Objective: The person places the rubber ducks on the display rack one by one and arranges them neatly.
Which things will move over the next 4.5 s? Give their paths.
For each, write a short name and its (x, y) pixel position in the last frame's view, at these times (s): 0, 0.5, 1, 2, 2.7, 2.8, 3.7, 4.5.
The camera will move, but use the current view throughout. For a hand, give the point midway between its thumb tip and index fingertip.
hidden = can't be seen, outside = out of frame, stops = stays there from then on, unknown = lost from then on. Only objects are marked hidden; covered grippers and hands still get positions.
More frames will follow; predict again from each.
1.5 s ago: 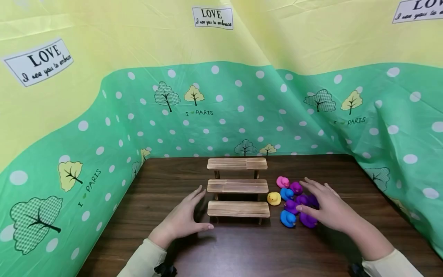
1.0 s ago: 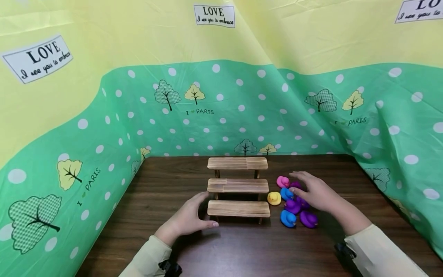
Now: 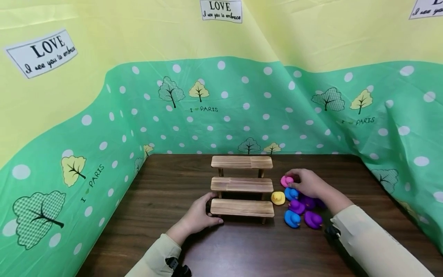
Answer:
pink rubber duck: (287, 182) (287, 179) (281, 161) (239, 157) (224, 160) stops
right hand: (295, 181) (295, 179) (290, 160) (245, 156) (228, 158) (228, 158) (239, 156) (291, 161)

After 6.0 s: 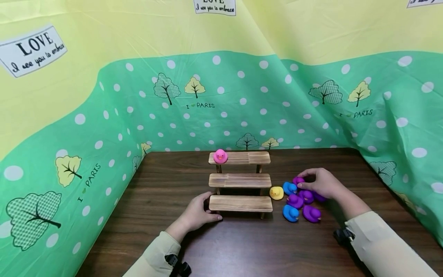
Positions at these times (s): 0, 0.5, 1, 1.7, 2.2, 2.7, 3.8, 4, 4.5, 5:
magenta-purple rubber duck: (298, 182) (298, 174) (288, 158) (272, 151) (260, 152) (248, 154) (242, 156) stops
right hand: (305, 182) (305, 174) (296, 158) (279, 149) (266, 149) (255, 153) (248, 154) (249, 153) (268, 151) (298, 162)

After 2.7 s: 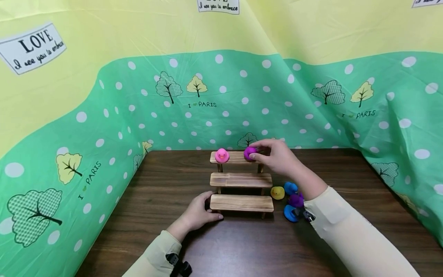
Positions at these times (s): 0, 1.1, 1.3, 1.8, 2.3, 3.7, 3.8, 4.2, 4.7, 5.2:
purple rubber duck: (321, 196) (321, 196) (321, 196) (321, 196) (321, 196) (322, 194) (322, 194) (320, 187) (305, 175) (291, 161)
right hand: (257, 152) (249, 153) (251, 152) (270, 151) (300, 162) (329, 194) (329, 194) (328, 187) (313, 175) (299, 161)

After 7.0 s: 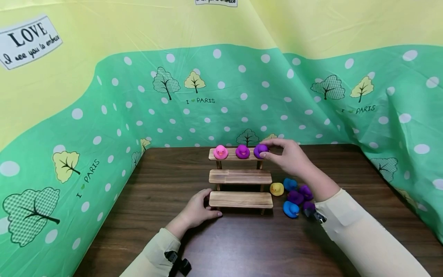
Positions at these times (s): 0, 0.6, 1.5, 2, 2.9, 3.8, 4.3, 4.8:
purple rubber duck: (306, 192) (306, 192) (306, 192) (306, 192) (307, 191) (306, 185) (300, 181) (286, 177)
right hand: (268, 151) (269, 151) (284, 155) (304, 168) (312, 190) (313, 186) (308, 180) (294, 178)

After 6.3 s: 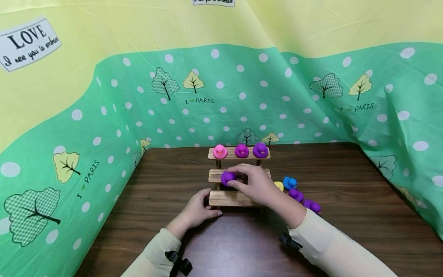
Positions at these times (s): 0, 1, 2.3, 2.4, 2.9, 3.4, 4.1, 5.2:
purple rubber duck: (228, 178) (220, 175) stops
right hand: (234, 178) (225, 175) (247, 179) (252, 179) (289, 173) (300, 176) (298, 184) (299, 179)

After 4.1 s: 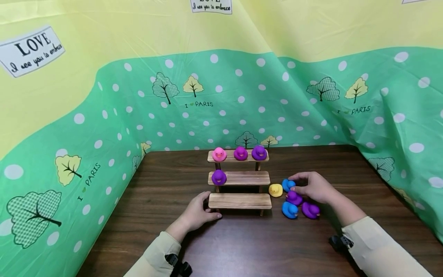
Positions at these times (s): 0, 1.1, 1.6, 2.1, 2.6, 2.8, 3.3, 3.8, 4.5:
blue rubber duck: (289, 185) (289, 181) (283, 178) (269, 178) (252, 178) (246, 177) (240, 177) stops
right hand: (297, 186) (297, 181) (291, 179) (278, 179) (260, 179) (253, 178) (246, 177) stops

